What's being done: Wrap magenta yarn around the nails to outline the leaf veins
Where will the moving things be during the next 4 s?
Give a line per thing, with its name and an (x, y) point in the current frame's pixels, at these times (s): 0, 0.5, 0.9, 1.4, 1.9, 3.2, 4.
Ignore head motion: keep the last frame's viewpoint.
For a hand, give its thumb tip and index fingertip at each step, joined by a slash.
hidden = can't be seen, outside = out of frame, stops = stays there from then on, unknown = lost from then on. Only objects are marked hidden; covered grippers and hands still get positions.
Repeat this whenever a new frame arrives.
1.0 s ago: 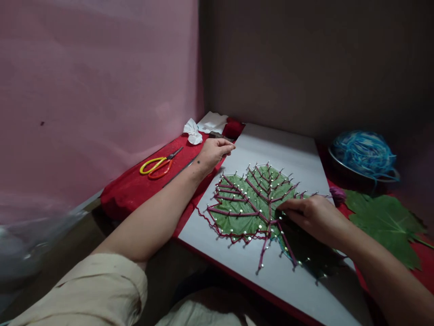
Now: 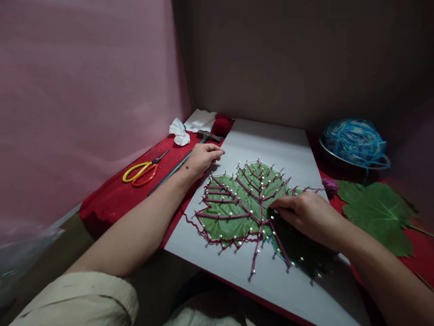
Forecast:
left hand: (225, 153)/(225, 153) (225, 154)/(225, 155) (225, 154)/(226, 155) (229, 157)/(230, 156) (248, 185)/(249, 189) (250, 189)/(247, 192) (249, 190)/(246, 193)

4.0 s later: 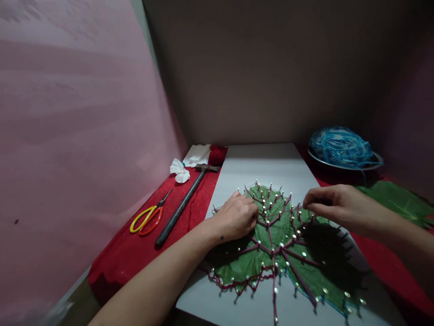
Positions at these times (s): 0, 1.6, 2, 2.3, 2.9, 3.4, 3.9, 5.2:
magenta yarn strand: hidden (383, 167) (367, 171) (358, 173) (292, 198) (271, 209) (272, 209) (274, 218)
left hand: (255, 217)/(252, 221) (254, 219)/(252, 221) (254, 219)/(252, 222) (255, 218)/(253, 221) (256, 216)/(254, 220) (256, 216)/(255, 219) (257, 216)/(255, 220) (265, 219)/(257, 219)

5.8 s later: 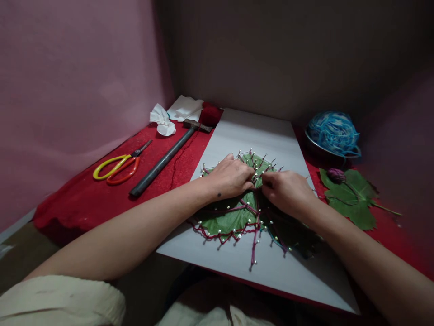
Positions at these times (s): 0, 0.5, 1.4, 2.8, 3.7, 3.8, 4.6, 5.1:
magenta yarn strand: (262, 177) (259, 173) (258, 174) (260, 182) (258, 178) (258, 176) (247, 165) (244, 160)
left hand: (254, 184)/(246, 183) (251, 184)/(246, 184) (252, 184)/(246, 184) (242, 172)/(248, 176) (244, 182)/(252, 187) (243, 183)/(251, 188) (237, 167)/(245, 174) (234, 167)/(241, 172)
right hand: (265, 184)/(265, 189) (262, 175)/(261, 178) (261, 176)/(261, 178) (262, 184)/(258, 190) (263, 178)/(258, 182) (263, 176)/(260, 179) (249, 168)/(250, 173) (243, 166)/(243, 169)

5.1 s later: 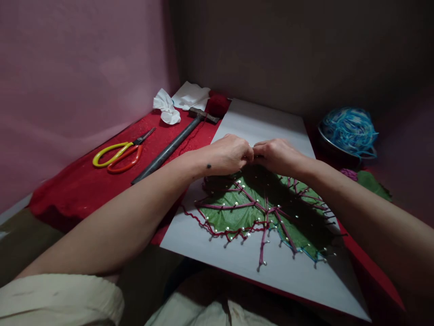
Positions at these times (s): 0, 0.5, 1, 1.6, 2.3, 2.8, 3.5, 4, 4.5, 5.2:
magenta yarn strand: (254, 154) (251, 162) (255, 169) (260, 170) (253, 153) (248, 151) (246, 154) (247, 160) (251, 159) (238, 146)
left hand: (244, 161)/(249, 167) (240, 163)/(247, 171) (242, 163)/(248, 169) (243, 175)/(250, 181) (240, 166)/(242, 174) (232, 151)/(233, 157) (235, 154)/(238, 159) (235, 156)/(244, 158) (239, 163)/(243, 164) (235, 166)/(238, 167)
right hand: (251, 161)/(251, 164) (256, 166)/(253, 169) (266, 175)/(263, 180) (268, 174)/(265, 180) (256, 152)/(257, 158) (251, 149)/(251, 154) (248, 153)/(247, 158) (253, 161)/(251, 167) (258, 159)/(255, 165) (242, 143)/(237, 148)

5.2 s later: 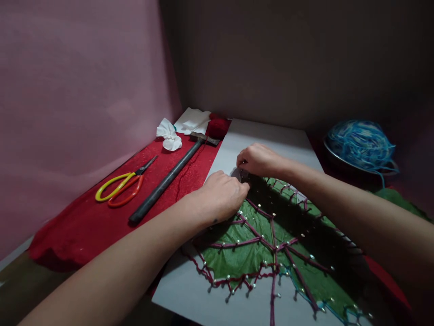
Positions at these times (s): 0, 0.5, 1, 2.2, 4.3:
magenta yarn strand: (240, 168) (241, 172) (243, 176) (258, 180) (251, 184)
left hand: (237, 194)/(241, 193) (235, 193)/(240, 192) (235, 194)/(240, 194) (231, 177)/(243, 179) (232, 177)/(244, 178)
right hand: (244, 166)/(240, 170) (245, 172)/(246, 178) (251, 176)/(247, 184) (267, 183)/(256, 186) (263, 187)/(251, 191)

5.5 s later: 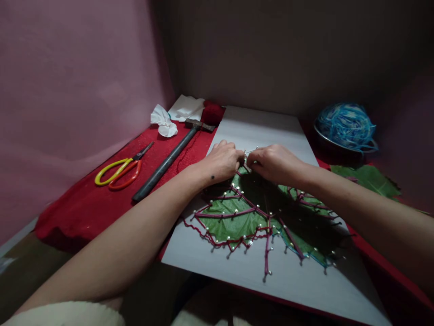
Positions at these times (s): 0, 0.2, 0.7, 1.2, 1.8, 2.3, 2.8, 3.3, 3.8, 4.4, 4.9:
magenta yarn strand: (248, 164) (255, 165) (254, 175) (256, 175) (264, 175) (269, 178) (271, 179) (269, 174) (273, 175) (258, 173) (270, 181)
left hand: (237, 161)/(242, 164) (236, 161)/(242, 164) (237, 160)/(242, 163) (245, 173)/(249, 178) (246, 177)/(244, 181) (246, 175)/(244, 180) stops
right hand: (254, 166)/(250, 171) (260, 166)/(254, 170) (265, 178)/(261, 183) (265, 181)/(258, 185) (273, 182)/(263, 185) (273, 181)/(270, 184) (276, 182)/(271, 188) (273, 176)/(269, 180) (278, 180)/(274, 188) (266, 174)/(264, 180) (273, 182)/(268, 186)

